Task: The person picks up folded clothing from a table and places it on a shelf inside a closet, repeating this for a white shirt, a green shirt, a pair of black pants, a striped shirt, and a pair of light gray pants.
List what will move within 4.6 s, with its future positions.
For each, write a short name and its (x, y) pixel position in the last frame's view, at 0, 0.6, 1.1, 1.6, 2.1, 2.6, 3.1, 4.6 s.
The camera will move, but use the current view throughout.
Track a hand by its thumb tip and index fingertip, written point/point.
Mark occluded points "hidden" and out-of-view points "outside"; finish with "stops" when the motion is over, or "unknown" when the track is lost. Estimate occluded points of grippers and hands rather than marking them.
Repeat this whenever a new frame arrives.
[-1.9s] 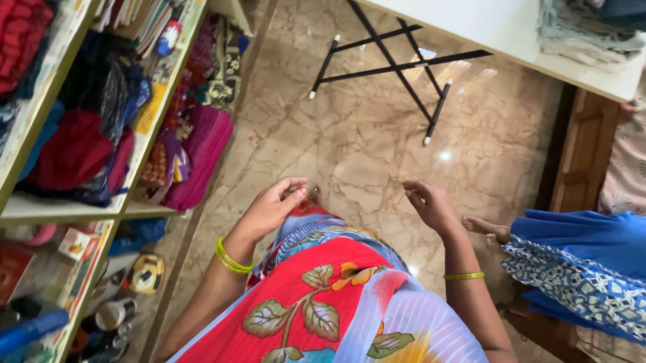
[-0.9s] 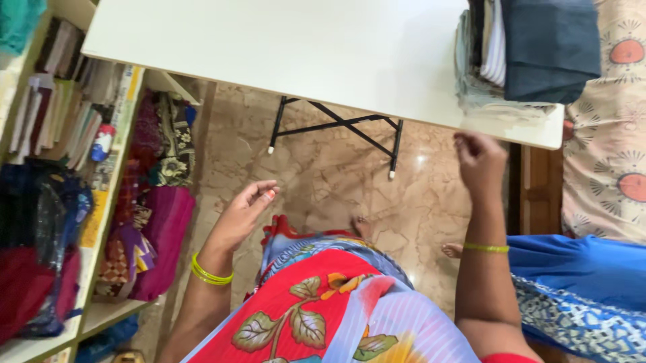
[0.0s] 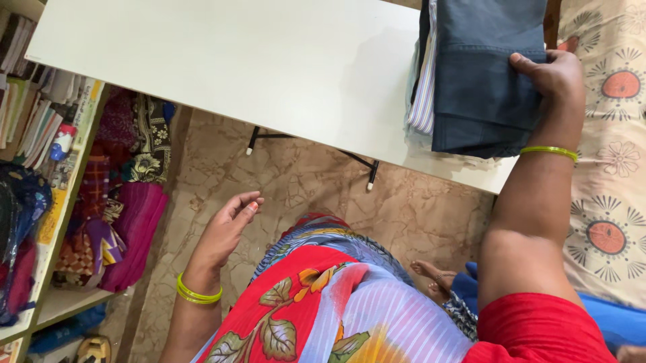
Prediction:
folded dark blue-gray pants: (488, 66) (494, 60) (492, 72) (460, 118) (275, 225) outside outside outside
left hand: (253, 206)/(260, 195) (249, 208)/(255, 196) (233, 239)/(239, 225) (196, 309)/(204, 290) outside outside outside outside
right hand: (514, 59)/(526, 63) (527, 46)/(534, 49) (539, 51)/(532, 44) (488, 113)/(490, 94) (283, 246)/(291, 209) outside/(84, 358) outside outside

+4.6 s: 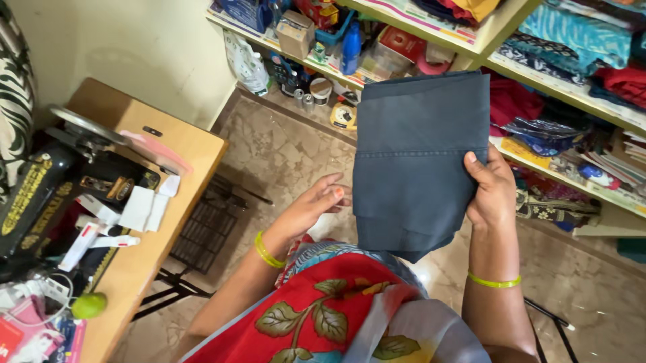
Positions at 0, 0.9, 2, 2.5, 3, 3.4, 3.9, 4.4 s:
folded dark blue-gray pants: (419, 161) (372, 61) outside outside outside outside outside outside
left hand: (338, 191)/(345, 176) (326, 88)/(334, 83) (254, 43)/(265, 37) (221, 80)/(232, 80) (222, 111)/(233, 112) (222, 115)/(234, 115) (221, 96)/(234, 98) (226, 88)/(237, 90)
right hand: (468, 153)/(466, 136) (421, 73)/(413, 61) outside outside outside outside outside outside

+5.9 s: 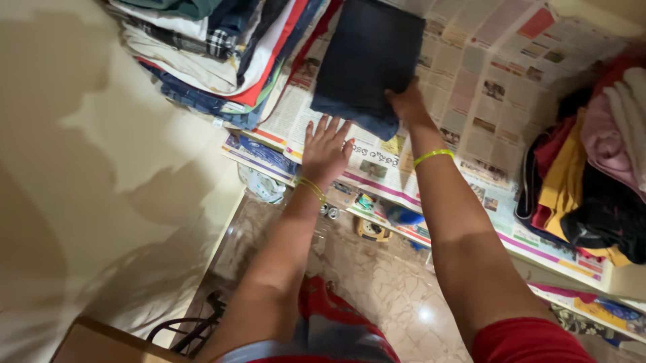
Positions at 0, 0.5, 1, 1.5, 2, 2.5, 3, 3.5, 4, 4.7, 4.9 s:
folded dark blue-gray pants: (368, 64) (338, 90) (338, 90) (338, 90) hidden hidden hidden hidden hidden hidden hidden
left hand: (352, 139)/(347, 120) (328, 173)/(323, 158) (337, 328)/(334, 314) (373, 338)/(367, 318) outside/(416, 345) outside outside outside outside outside outside
right hand: (388, 90)/(406, 73) (396, 149)/(393, 142) (433, 319)/(429, 308) outside outside outside outside outside outside outside outside

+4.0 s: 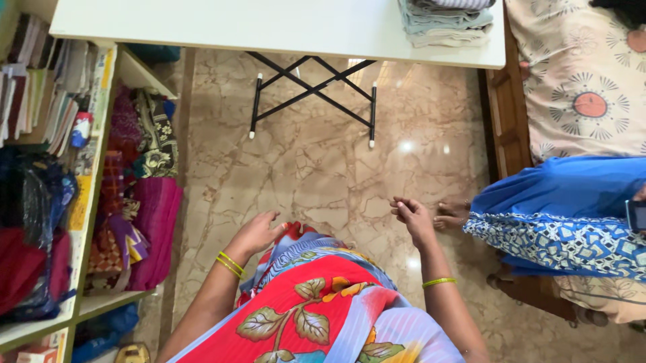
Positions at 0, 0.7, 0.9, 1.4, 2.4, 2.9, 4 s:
folded striped shirt with beige garment: (456, 4) (456, 4) (456, 4) outside outside outside outside
left hand: (285, 226)/(277, 213) (315, 139)/(307, 130) (314, 126)/(306, 118) (317, 111)/(311, 105) outside outside (285, 26)/(267, 19)
right hand: (400, 203)/(395, 198) (458, 73)/(448, 71) (482, 31)/(470, 33) (503, 3)/(493, 4) (478, 0)/(464, 0) (446, 28)/(430, 27) (433, 47)/(419, 45)

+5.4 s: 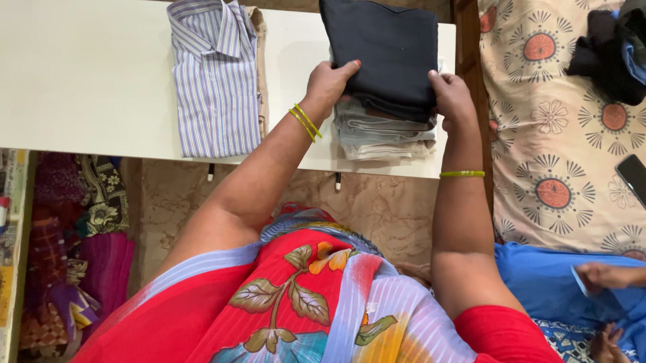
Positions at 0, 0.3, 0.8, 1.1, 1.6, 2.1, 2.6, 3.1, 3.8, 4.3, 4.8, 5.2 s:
folded black pants: (386, 55) (384, 50) (362, 69) (280, 148) outside outside outside outside outside outside outside outside
left hand: (359, 62)/(349, 70) (355, 55)/(355, 63) (344, 88)/(351, 84) (315, 157)/(324, 131) (217, 316)/(224, 274) outside outside outside outside outside outside outside
right hand: (432, 72)/(433, 79) (433, 65)/(427, 78) (452, 71)/(411, 71) (409, 123)/(392, 114) (300, 242)/(286, 218) (188, 355)/(175, 331) outside outside outside outside outside outside

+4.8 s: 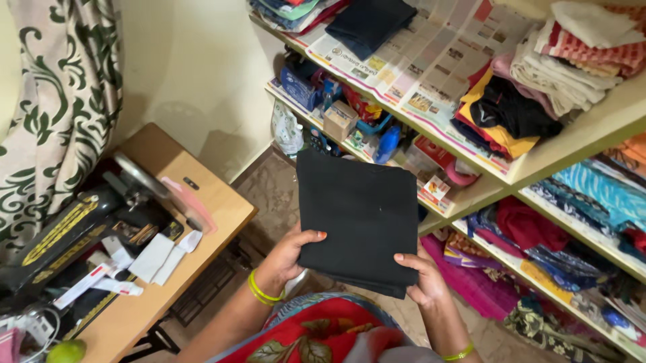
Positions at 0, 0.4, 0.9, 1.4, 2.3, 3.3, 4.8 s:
folded black pants: (357, 222) (377, 165) (371, 108) (353, 25) outside outside outside
left hand: (321, 235)/(330, 214) (333, 191)/(340, 178) (322, 147)/(328, 132) (281, 106)/(296, 101) (249, 103)/(263, 108) (258, 129)/(266, 130) (317, 235)/(327, 237)
right hand: (398, 257)/(392, 228) (407, 212)/(402, 186) (402, 169)/(403, 145) (381, 99)/(393, 81) (362, 34)/(380, 36) (345, 145)/(343, 141) (375, 321)/(381, 312)

